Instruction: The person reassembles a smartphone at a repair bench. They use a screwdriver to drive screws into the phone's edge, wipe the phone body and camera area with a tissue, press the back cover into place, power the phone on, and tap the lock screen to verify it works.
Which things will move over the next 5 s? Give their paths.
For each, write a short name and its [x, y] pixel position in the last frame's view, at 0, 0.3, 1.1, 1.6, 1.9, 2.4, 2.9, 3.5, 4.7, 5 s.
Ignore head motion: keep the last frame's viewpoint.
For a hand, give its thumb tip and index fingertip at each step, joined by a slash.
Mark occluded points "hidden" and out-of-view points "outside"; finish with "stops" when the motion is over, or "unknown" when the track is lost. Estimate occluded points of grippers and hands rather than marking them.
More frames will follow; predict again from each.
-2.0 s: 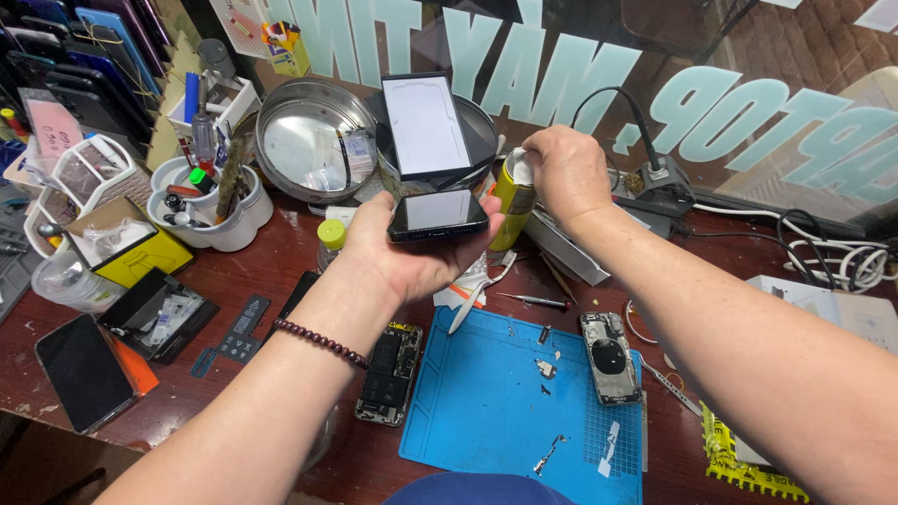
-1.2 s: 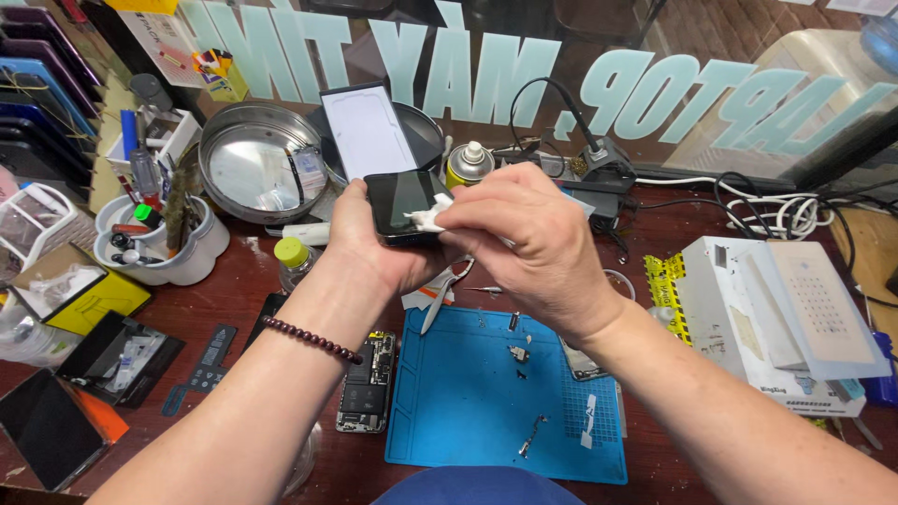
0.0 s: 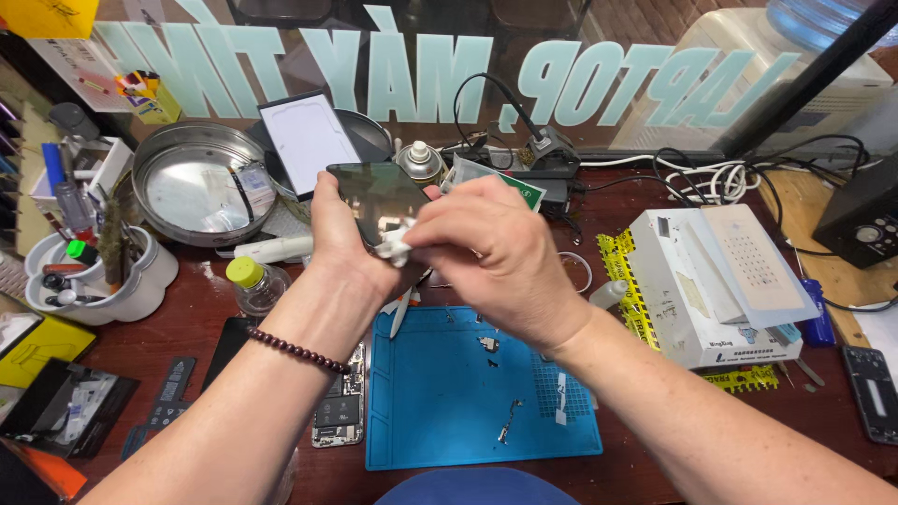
dark gray iPhone: [379, 201] [395, 193] [407, 271] [424, 267] [432, 254] [420, 219] [438, 205] [429, 205] [414, 276] [412, 282]
crumpled white tissue: [396, 244] [519, 174] [413, 220] [455, 187] [475, 153] [523, 152] [438, 208] [426, 244] [423, 226] [414, 235]
left hand: [324, 173]/[405, 173] [347, 145]/[413, 164] [444, 202]/[463, 218] [452, 197]/[469, 241] [432, 165]/[487, 220] [391, 152]/[478, 159] [396, 148]/[471, 167] [387, 151]/[448, 164] [456, 227]/[465, 237] [452, 210]/[465, 239]
right hand: [428, 255]/[414, 237] [530, 193]/[527, 179] [447, 230]/[424, 212] [462, 200]/[436, 181] [487, 171]/[476, 150] [543, 173]/[537, 164] [428, 219]/[422, 205] [452, 262]/[445, 250] [452, 234]/[432, 209] [441, 240]/[424, 217]

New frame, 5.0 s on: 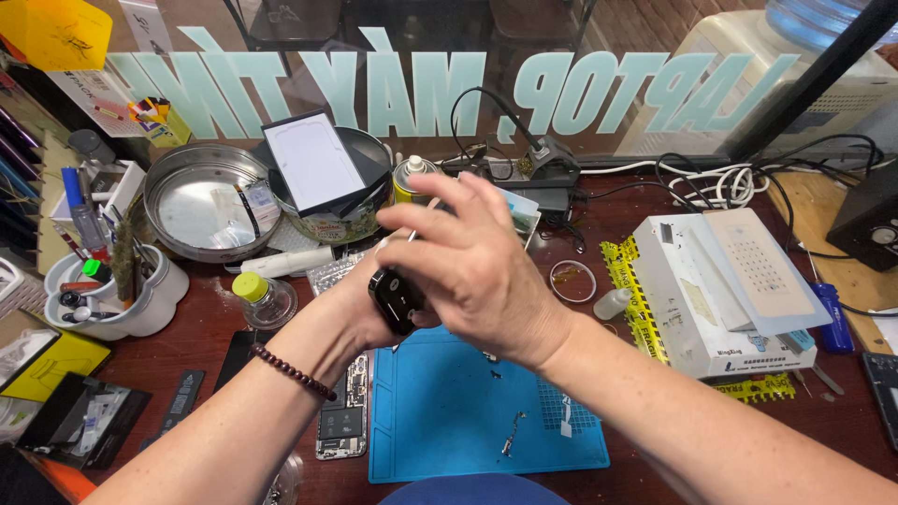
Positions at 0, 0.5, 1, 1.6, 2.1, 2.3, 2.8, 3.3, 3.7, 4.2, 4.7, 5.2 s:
dark gray iPhone: [397, 292] [439, 250] [519, 255] [544, 272] [498, 281] [512, 291] [629, 256] [728, 264] [679, 240] [681, 240] [666, 223] [683, 219]
crumpled white tissue: [384, 245] [507, 202] [564, 175] [570, 200] [541, 224] [572, 229] [703, 182] [830, 226] [740, 209] [755, 213] [801, 298] [800, 232]
left hand: [436, 219]/[450, 249] [426, 178]/[486, 236] [517, 195]/[522, 264] [530, 219]/[553, 276] [486, 208]/[530, 247] [510, 213]/[542, 258] [596, 210]/[675, 219] [692, 206]/[765, 218] [634, 193]/[708, 203] [629, 191]/[715, 200] [604, 176]/[716, 188] [617, 170]/[730, 190]
right hand: [413, 250]/[393, 228] [511, 204]/[501, 189] [574, 185]/[559, 165] [589, 195]/[573, 177] [549, 221]/[537, 209] [550, 227]/[554, 226] [715, 188]/[701, 177] [806, 222]/[805, 215] [766, 196]/[757, 192] [786, 216]/[769, 213] [808, 282]/[774, 262] [818, 192]/[782, 165]

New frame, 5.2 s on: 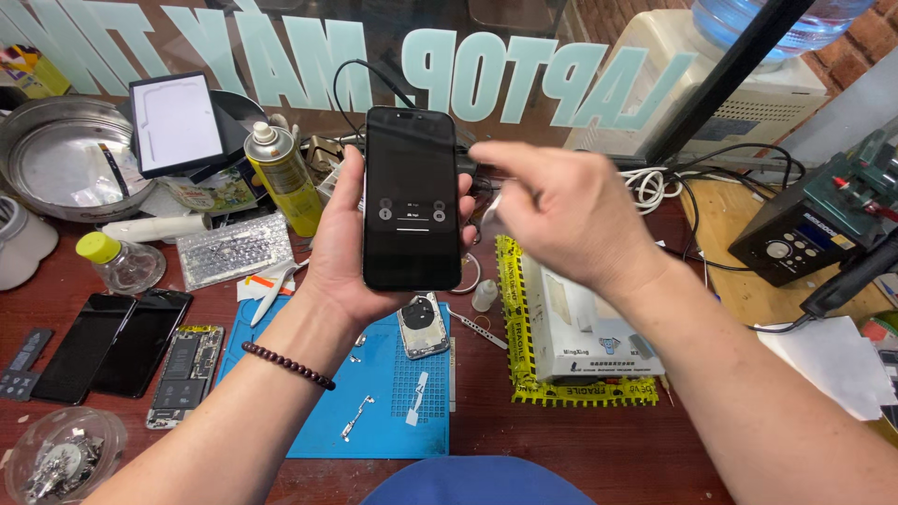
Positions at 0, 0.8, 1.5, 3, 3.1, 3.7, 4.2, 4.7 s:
crumpled white tissue: [491, 217] hidden hidden [496, 208] [492, 207] [468, 289] [486, 237] [467, 280]
left hand: [342, 141]/[455, 171] [357, 135]/[459, 155] [359, 131]/[454, 141] [357, 149]/[452, 159] [361, 147]/[459, 163] [352, 139]/[435, 135] [356, 137]/[439, 140] [359, 138]/[446, 147]
right hand: [503, 175]/[471, 144] [465, 288]/[418, 264] [457, 297]/[409, 266] [518, 179]/[478, 104] [517, 176]/[471, 103] [491, 281]/[444, 257] [504, 224]/[466, 193] [488, 268]/[450, 242]

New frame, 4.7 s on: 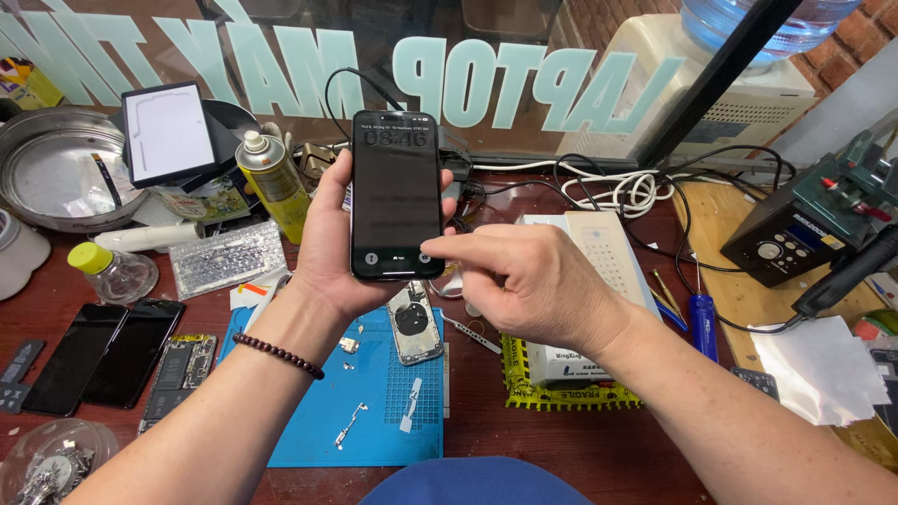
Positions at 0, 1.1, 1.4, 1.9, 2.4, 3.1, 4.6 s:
crumpled white tissue: [452, 285] [454, 269] [469, 240] hidden hidden [442, 294] [464, 266]
left hand: [344, 145]/[431, 153] [340, 150]/[428, 163] [351, 154]/[445, 173] [344, 149]/[430, 163] [338, 144]/[424, 157] [338, 147]/[423, 156] [327, 151]/[413, 167]
right hand: [473, 272]/[434, 247] [474, 247]/[426, 221] [490, 212]/[443, 148] [438, 304]/[376, 269] [460, 307]/[406, 285] [457, 274]/[415, 253] [478, 246]/[446, 234]

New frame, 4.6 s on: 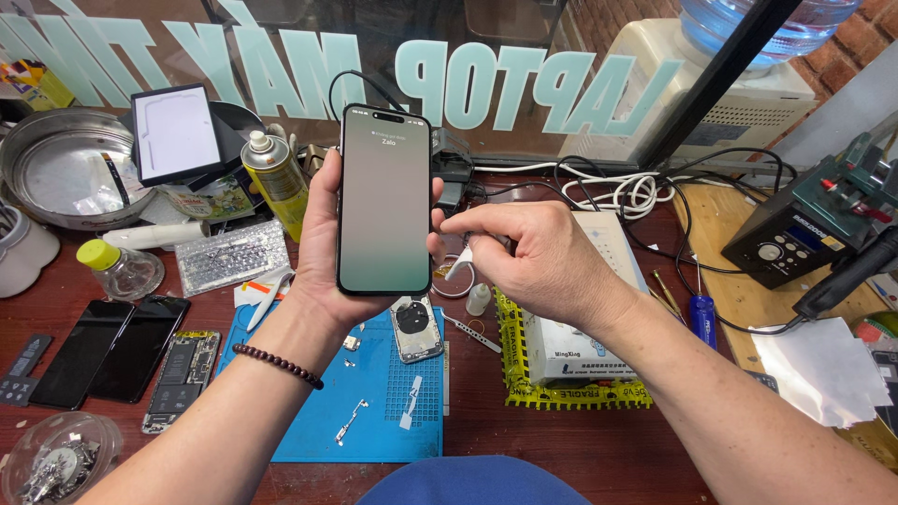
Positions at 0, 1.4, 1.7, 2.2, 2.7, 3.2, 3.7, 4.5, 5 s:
dark gray iPhone: [384, 199] [425, 234] [420, 259] [423, 275] [417, 291] [413, 292] [384, 310] [403, 275] [420, 253]
crumpled white tissue: [460, 260] [431, 155] [440, 199] [461, 209] [446, 239] hidden hidden [441, 199] [470, 173]
left hand: [328, 147]/[412, 163] [400, 153]/[461, 191] [422, 205]/[459, 230] [426, 247]/[445, 267] [430, 258]/[437, 278] [436, 250]/[444, 268] [424, 249]/[431, 265] [412, 236]/[432, 254] [420, 196]/[462, 225]
right hand: [474, 240]/[444, 229] [435, 168]/[432, 160] [444, 209]/[441, 200] [460, 209]/[448, 198] [468, 243]/[450, 226] [456, 264]/[427, 242] [436, 280]/[392, 269] [466, 209]/[451, 190] [479, 184]/[461, 167]

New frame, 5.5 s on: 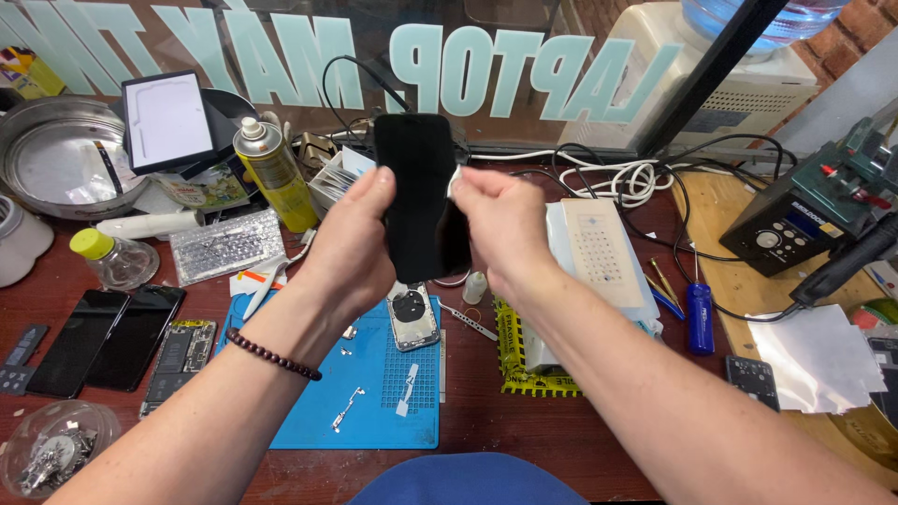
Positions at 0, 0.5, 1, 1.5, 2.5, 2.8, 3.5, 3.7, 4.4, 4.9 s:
dark gray iPhone: [422, 198] [398, 174] [392, 173] [407, 217] [386, 239] [390, 238] [420, 255] [411, 226] [426, 265] [417, 270]
crumpled white tissue: [455, 181] [444, 175] [362, 228] [381, 214] [401, 266] [391, 283] [409, 201] [366, 267] [435, 176] [463, 186]
left hand: [388, 170]/[425, 163] [368, 168]/[399, 162] [340, 125]/[399, 153] [366, 134]/[438, 173] [335, 206]/[411, 205] [351, 186]/[416, 197] [404, 180]/[455, 220] [393, 180]/[426, 197] [419, 191]/[476, 223] [422, 200]/[480, 243]
right hand: [454, 180]/[447, 172] [447, 174]/[452, 159] [386, 238]/[383, 216] [385, 214]/[379, 201] [414, 285]/[408, 266] [405, 290]/[405, 278] [414, 204]/[412, 194] [381, 280]/[372, 265] [451, 178]/[447, 170] [465, 184]/[451, 203]

